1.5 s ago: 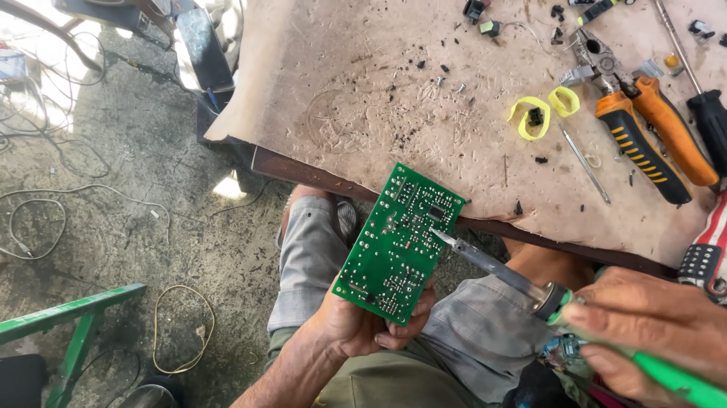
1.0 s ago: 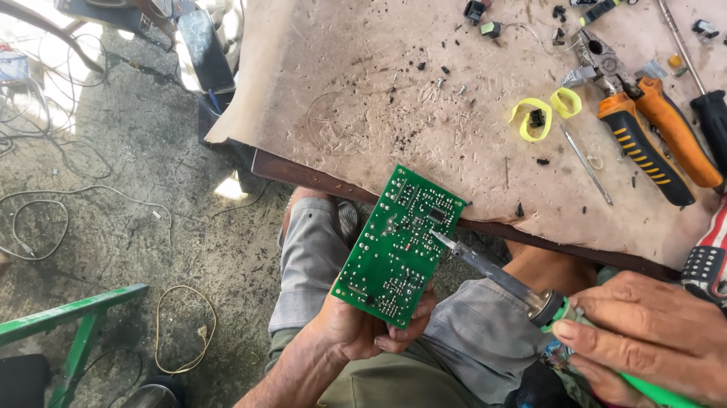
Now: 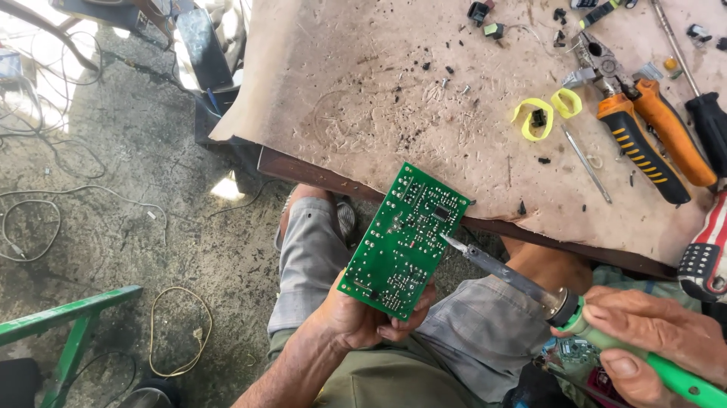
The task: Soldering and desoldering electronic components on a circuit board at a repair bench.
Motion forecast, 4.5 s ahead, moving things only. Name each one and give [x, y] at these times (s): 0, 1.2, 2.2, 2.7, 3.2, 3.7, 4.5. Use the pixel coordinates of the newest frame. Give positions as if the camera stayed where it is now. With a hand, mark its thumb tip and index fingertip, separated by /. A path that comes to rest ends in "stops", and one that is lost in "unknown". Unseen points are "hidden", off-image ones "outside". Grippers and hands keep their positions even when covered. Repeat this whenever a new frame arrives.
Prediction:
green-handled soldering iron: [574, 314] [523, 335] [534, 331] [569, 312] [562, 308] [553, 316] [554, 313]
right hand: [611, 349]/[587, 300] [526, 369]/[525, 345] [540, 366]/[539, 337] [606, 343]/[582, 298] [594, 340]/[580, 297] [573, 356]/[568, 316] [592, 335]/[567, 295]

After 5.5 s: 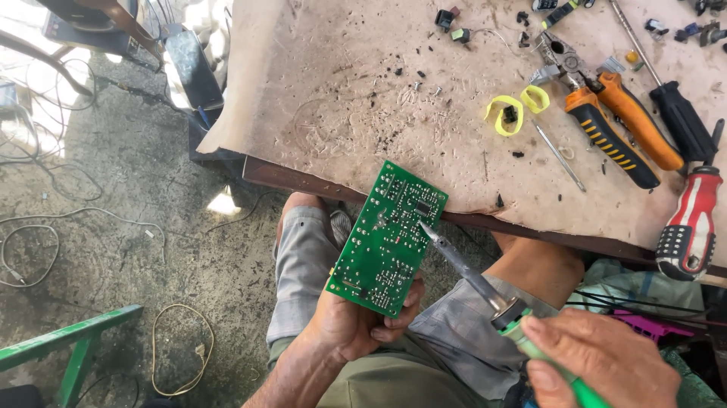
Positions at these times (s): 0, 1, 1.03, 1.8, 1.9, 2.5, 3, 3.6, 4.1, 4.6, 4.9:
green circuit board: [387, 238] [392, 243] [393, 243] [383, 236] [383, 237] [384, 239] [386, 235] [382, 234] [379, 233] [380, 228] [372, 233]
green-handled soldering iron: [516, 322] [515, 333] [515, 333] [541, 291] [546, 279] [546, 284] [542, 286] [538, 288] [509, 318] [497, 322] [490, 319]
left hand: [387, 273]/[412, 283] [393, 272]/[397, 277] [391, 270]/[399, 275] [377, 260]/[398, 274] [376, 255]/[397, 271] [375, 259]/[405, 266] [379, 260]/[388, 275] [381, 260]/[397, 273] [374, 259]/[404, 273] [369, 249]/[393, 266] [352, 247]/[371, 264]
right hand: [535, 347]/[530, 317] [533, 360]/[529, 326] [532, 359]/[528, 326] [575, 314]/[564, 275] [583, 293]/[565, 256] [591, 306]/[553, 269] [580, 304]/[562, 267] [575, 309]/[561, 270] [530, 346]/[526, 314] [509, 348]/[507, 319] [499, 343]/[504, 318]

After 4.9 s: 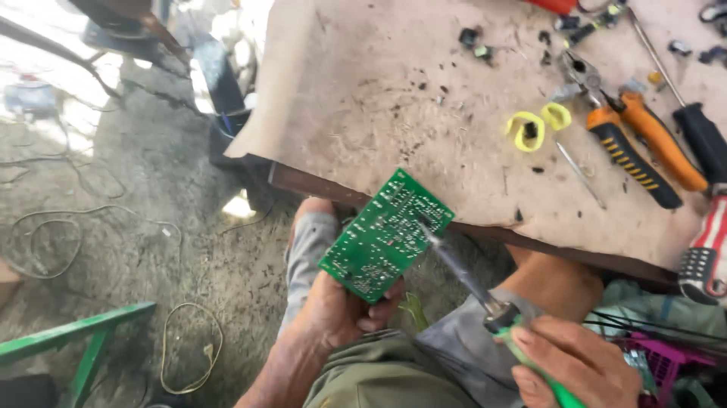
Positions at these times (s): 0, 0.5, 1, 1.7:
green circuit board: [387, 235] [396, 223] [510, 161] [455, 127]
green-handled soldering iron: [505, 324] [379, 284] [691, 174] [669, 242]
green and black cutting pliers: hidden hidden [471, 202] [494, 183]
left hand: [367, 247]/[385, 265] [377, 281]/[383, 265] [467, 194]/[481, 222] [498, 203]/[482, 198]
right hand: [513, 349]/[520, 323] [362, 319]/[365, 319] [635, 200]/[671, 191] [607, 280]/[652, 267]

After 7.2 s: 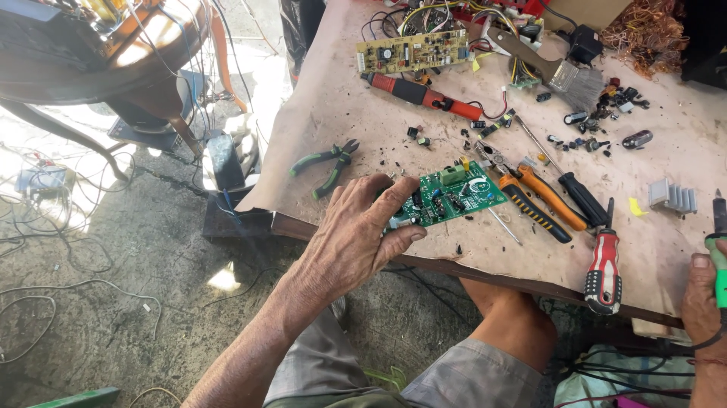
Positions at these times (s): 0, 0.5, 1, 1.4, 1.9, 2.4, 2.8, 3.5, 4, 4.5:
green circuit board: [445, 196] [446, 199] [444, 198] [449, 215] [453, 224] [465, 233] [466, 234] [463, 229] [460, 227] [444, 220]
green-handled soldering iron: hidden hidden [615, 382] [507, 359] [510, 356] [534, 365] [533, 366] [540, 357] [533, 355] [521, 352]
left hand: [421, 233]/[414, 183] [414, 233]/[417, 180] [387, 205]/[429, 216] [385, 215]/[441, 230] [389, 223]/[442, 254] [396, 228]/[456, 259] [397, 228]/[456, 259] [398, 227]/[455, 256] [395, 224]/[451, 247] [392, 233]/[446, 253]

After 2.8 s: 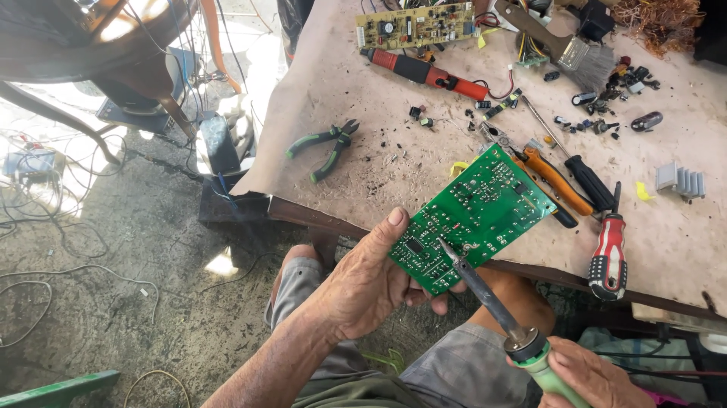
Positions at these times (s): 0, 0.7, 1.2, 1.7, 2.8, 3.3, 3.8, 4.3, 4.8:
green circuit board: [470, 220] [467, 215] [464, 213] [447, 206] [445, 219] [443, 220] [448, 208] [444, 210] [440, 212]
green-handled soldering iron: [530, 351] [539, 343] [531, 340] [520, 337] [521, 347] [522, 346] [542, 348] [563, 350] [525, 351]
left hand: [398, 214]/[459, 246] [399, 213]/[458, 242] [396, 210]/[453, 233] [393, 219]/[448, 239] [386, 223]/[441, 234] [385, 222]/[440, 230] [433, 268]/[411, 217] [437, 267]/[411, 228] [400, 235]/[414, 229]
right hand: [562, 400]/[554, 347] [578, 379]/[552, 343] [559, 341]/[510, 346] [552, 346]/[508, 339] [554, 387]/[543, 341] [550, 398]/[544, 348] unknown

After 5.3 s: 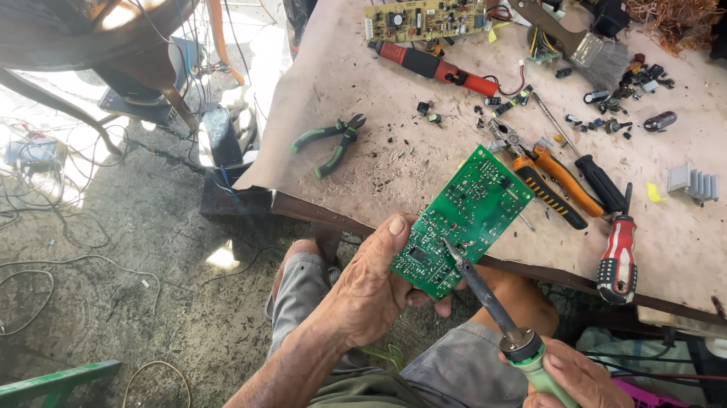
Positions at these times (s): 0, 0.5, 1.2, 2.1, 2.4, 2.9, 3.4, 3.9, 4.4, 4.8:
green circuit board: [461, 222] [459, 222] [449, 216] [443, 181] [432, 212] [433, 208] [429, 209] stops
green-handled soldering iron: [525, 351] [528, 358] [506, 348] [474, 228] [495, 227] [495, 223] [489, 222] [486, 214] stops
left hand: [402, 222]/[447, 245] [397, 219]/[452, 235] [397, 217]/[439, 234] [412, 209]/[393, 201] [441, 231]/[428, 239] [438, 225]/[416, 176] [430, 226]/[415, 179] [416, 217]/[414, 188] [428, 224]/[412, 185] [421, 219]/[412, 183]
right hand: [551, 349]/[505, 349] [557, 347]/[509, 350] [506, 406]/[520, 352] [445, 251]/[465, 246] [479, 247]/[491, 246] [479, 240]/[495, 242] [474, 238]/[486, 241] [470, 235]/[483, 233] stops

